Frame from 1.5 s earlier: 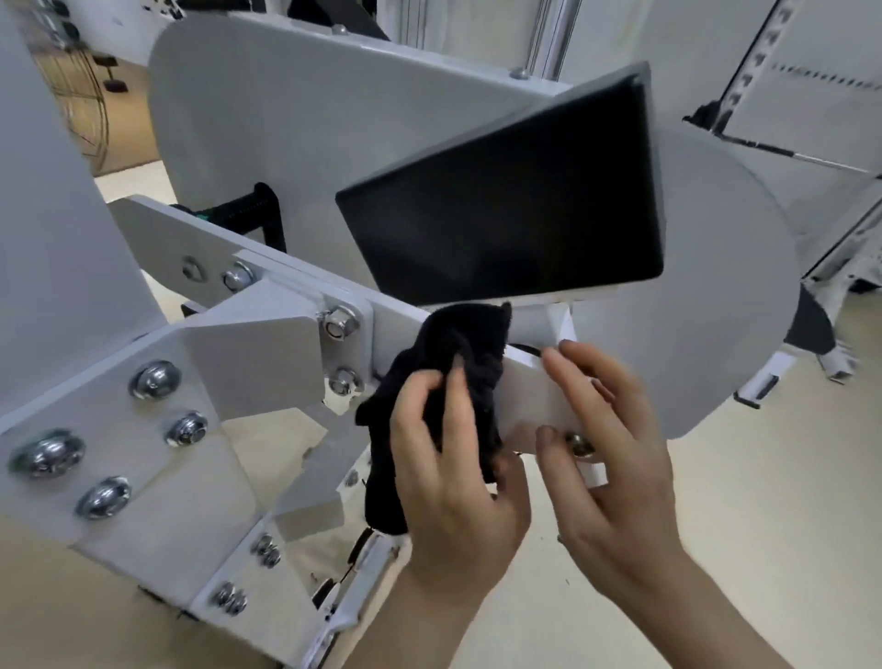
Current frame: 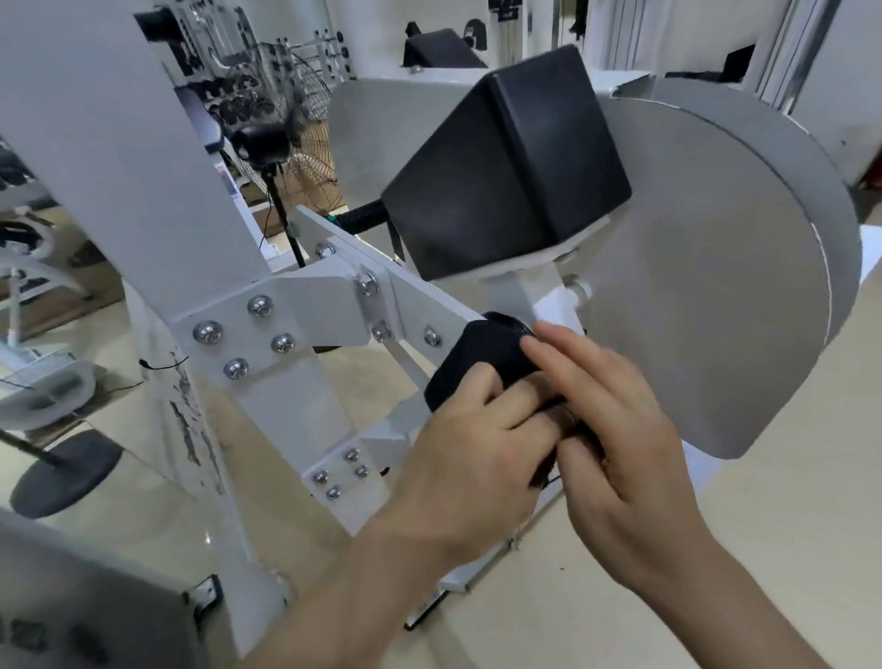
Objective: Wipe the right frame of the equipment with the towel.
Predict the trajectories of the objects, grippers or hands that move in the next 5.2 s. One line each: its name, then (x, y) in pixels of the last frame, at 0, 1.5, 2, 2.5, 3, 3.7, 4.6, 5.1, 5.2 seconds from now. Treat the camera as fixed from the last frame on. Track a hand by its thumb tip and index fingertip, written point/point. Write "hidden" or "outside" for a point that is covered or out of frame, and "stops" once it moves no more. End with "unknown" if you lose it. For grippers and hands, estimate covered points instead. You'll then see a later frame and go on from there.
black towel: (489, 361) (371, 412) (376, 409) (363, 417) (322, 460) (293, 416) (287, 393) (292, 448) (301, 452)
left hand: (538, 421)/(561, 418) (348, 512)/(362, 493) (361, 461)/(376, 449) (317, 473)/(328, 465) (306, 497)/(312, 504) (279, 447)/(275, 446) (264, 435)/(251, 431) (272, 463)/(266, 462) (286, 479)/(285, 465)
right hand: (575, 425)/(526, 334) (378, 462)/(359, 427) (392, 443)/(380, 419) (381, 437)/(377, 420) (320, 472)/(325, 439) (288, 422)/(296, 405) (287, 376)/(312, 361) (299, 459)/(303, 432) (306, 484)/(306, 441)

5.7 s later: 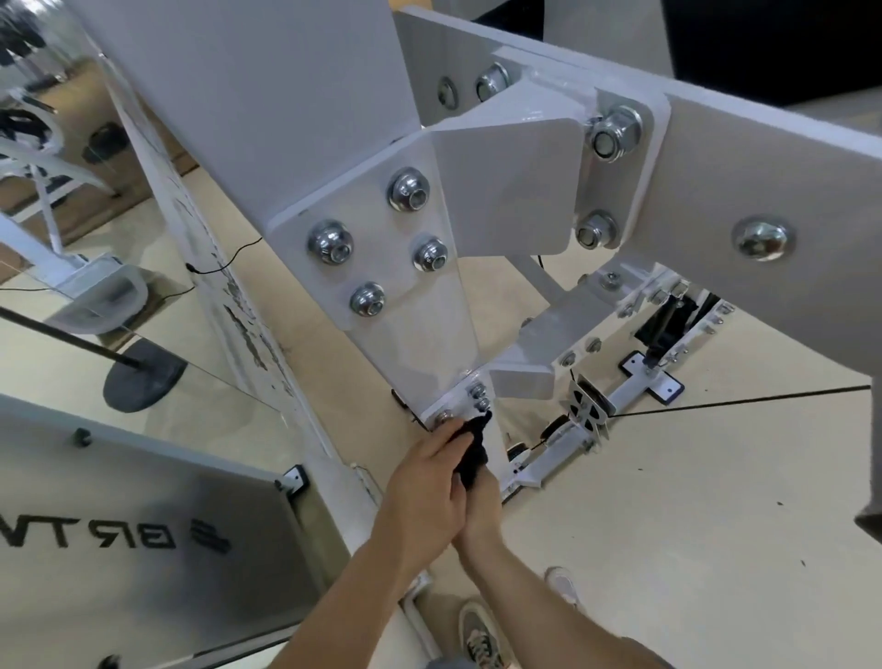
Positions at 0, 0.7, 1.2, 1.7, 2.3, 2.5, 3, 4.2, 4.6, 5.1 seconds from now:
black towel: (471, 447) (479, 423) (462, 451) (463, 430) (491, 399) (500, 397) (562, 368) (601, 321) (624, 318) (588, 347)
left hand: (452, 464)/(470, 423) (463, 444)/(465, 440) (434, 454)/(447, 434) (442, 428)/(429, 443) (500, 415)/(498, 385) (495, 426)/(498, 377) (508, 405)/(522, 357) (551, 327)/(557, 334) (567, 323)/(567, 290) (565, 322)/(570, 287)
right hand: (442, 467)/(439, 461) (475, 394)/(467, 409) (459, 439)/(459, 448) (471, 429)/(471, 438) (514, 397)/(503, 394) (497, 404)/(489, 392) (547, 377)/(547, 353) (599, 316)/(625, 308) (600, 304)/(622, 277) (575, 325)/(608, 296)

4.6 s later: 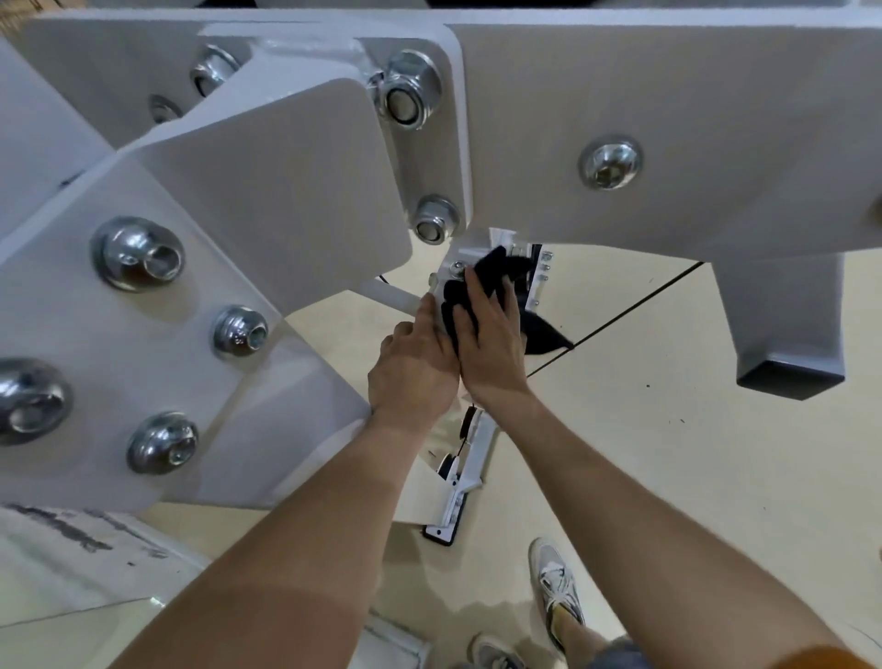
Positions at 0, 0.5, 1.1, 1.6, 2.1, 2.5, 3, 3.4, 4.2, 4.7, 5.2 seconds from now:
black towel: (489, 301) (474, 345) (482, 318) (490, 323) (466, 408) (426, 434) (412, 509) (405, 475) (440, 502) (434, 500) (389, 490)
left hand: (442, 330)/(424, 296) (439, 329)/(426, 293) (432, 335)/(426, 307) (440, 319)/(430, 299) (420, 408)/(450, 368) (405, 493)/(411, 453) (404, 553)/(398, 533) (390, 519)/(391, 513) (408, 507)/(406, 523) (414, 513)/(407, 543) (403, 513)/(347, 522)
right hand: (463, 297)/(468, 262) (451, 329)/(466, 287) (498, 286)/(494, 279) (481, 356)/(468, 352) (446, 434)/(442, 444) (415, 460)/(423, 466) (413, 495)/(415, 482) (401, 487)/(391, 470) (447, 466)/(461, 465) (430, 463)/(438, 463) (392, 457)/(378, 441)

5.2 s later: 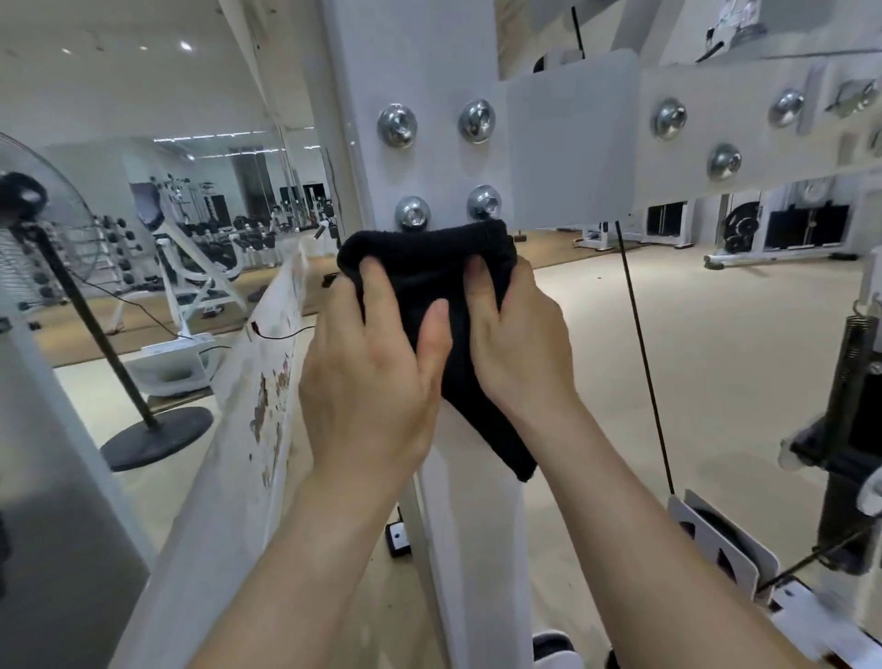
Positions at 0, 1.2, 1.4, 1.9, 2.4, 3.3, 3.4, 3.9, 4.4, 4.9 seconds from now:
black towel: (441, 310) (470, 442) (461, 494) (517, 393) (477, 500) (474, 458) (467, 453) (461, 483) (480, 610) (463, 639)
left hand: (427, 296)/(366, 260) (418, 389)/(420, 389) (441, 433)/(432, 433) (439, 465)/(454, 444) (461, 467)/(453, 441) (421, 390)/(402, 402) (432, 420)/(410, 423) (423, 461)/(402, 441) (456, 610)/(437, 569) (431, 594)/(426, 620)
right hand: (479, 254)/(481, 273) (509, 261)/(507, 237) (504, 389)/(497, 362) (436, 325)/(458, 254) (474, 381)/(457, 334) (475, 337)/(476, 352) (459, 362)/(484, 336) (468, 432)/(491, 395) (508, 599)/(505, 551) (490, 581)/(489, 563)

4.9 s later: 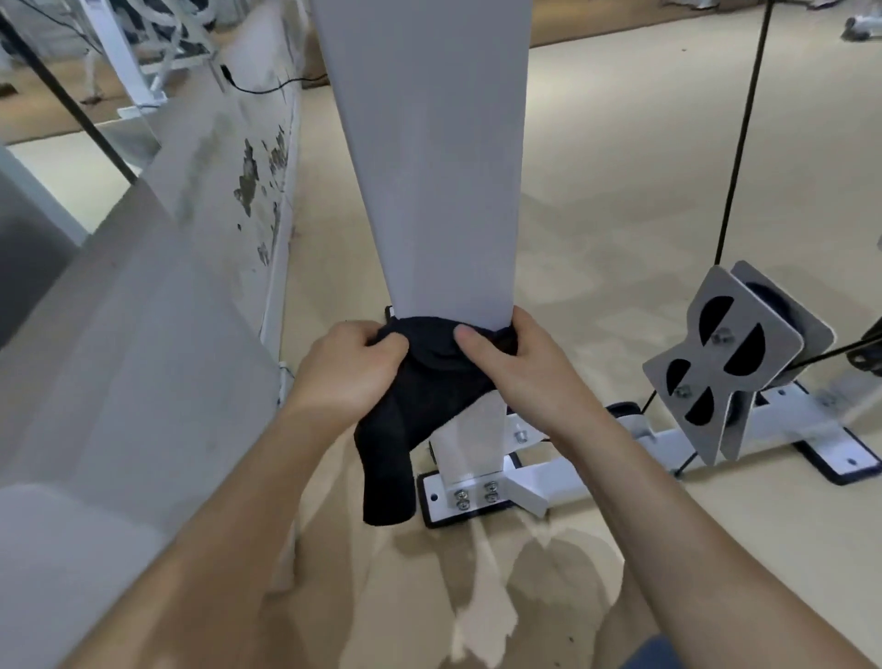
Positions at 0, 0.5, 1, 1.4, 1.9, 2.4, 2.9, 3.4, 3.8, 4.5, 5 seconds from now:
black towel: (425, 386) (450, 437) (457, 484) (458, 491) (493, 458) (521, 439) (515, 472) (513, 480) (545, 448) (527, 432) (532, 449)
left hand: (392, 342)/(384, 365) (419, 408)/(422, 410) (438, 465)/(436, 465) (452, 486)/(439, 483) (486, 463)/(492, 459) (506, 490)/(517, 441) (497, 510)/(517, 480) (485, 515)/(512, 453) (470, 498)/(496, 477) (497, 469)/(504, 463) (493, 405)/(479, 391)
right hand: (461, 333)/(465, 320) (480, 410)/(502, 380) (500, 482)/(490, 471) (468, 490)/(463, 493) (499, 458)/(495, 446) (542, 438)/(537, 422) (533, 462)/(524, 457) (489, 467)/(503, 455) (532, 411)/(538, 387) (503, 412)/(486, 378) (497, 446)/(493, 406)

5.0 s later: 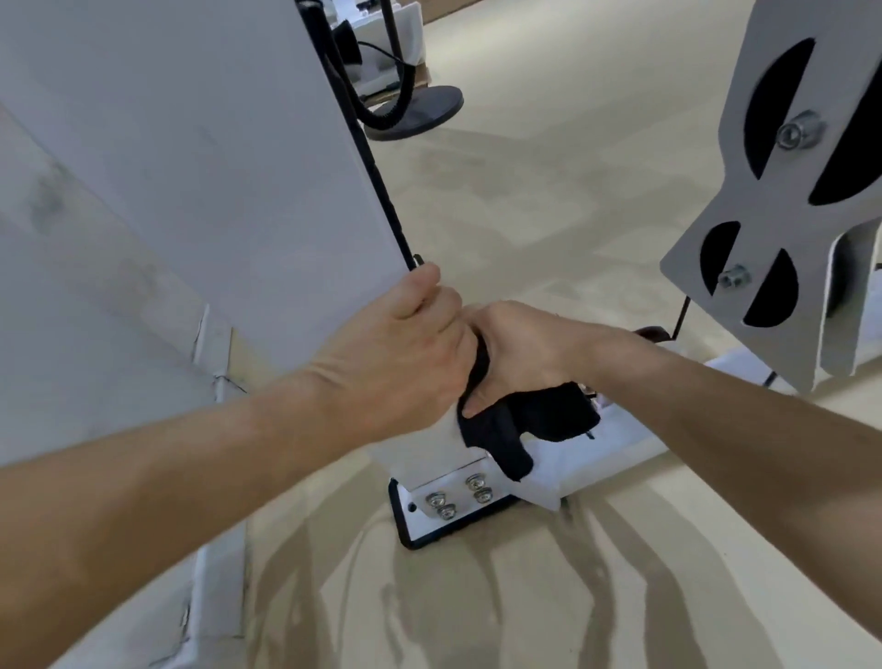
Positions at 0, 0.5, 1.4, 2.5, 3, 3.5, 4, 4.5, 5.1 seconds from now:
black towel: (513, 411) (492, 415) (569, 437) (368, 528) (435, 547) (424, 545) (441, 529) (468, 500) (471, 525)
left hand: (433, 350)/(412, 334) (440, 338)/(417, 350) (426, 429)/(430, 400) (358, 524)/(352, 505) (426, 557)/(427, 553) (385, 566)/(397, 557) (427, 513)/(431, 522) (452, 513)/(452, 536) (454, 518)/(473, 510)
right hand: (458, 415)/(445, 356) (486, 379)/(489, 353) (609, 470)/(581, 427) (436, 577)/(417, 546) (425, 561)/(419, 550) (456, 524)/(451, 509) (453, 508)/(448, 496) (481, 491)/(482, 485) (470, 492)/(476, 478)

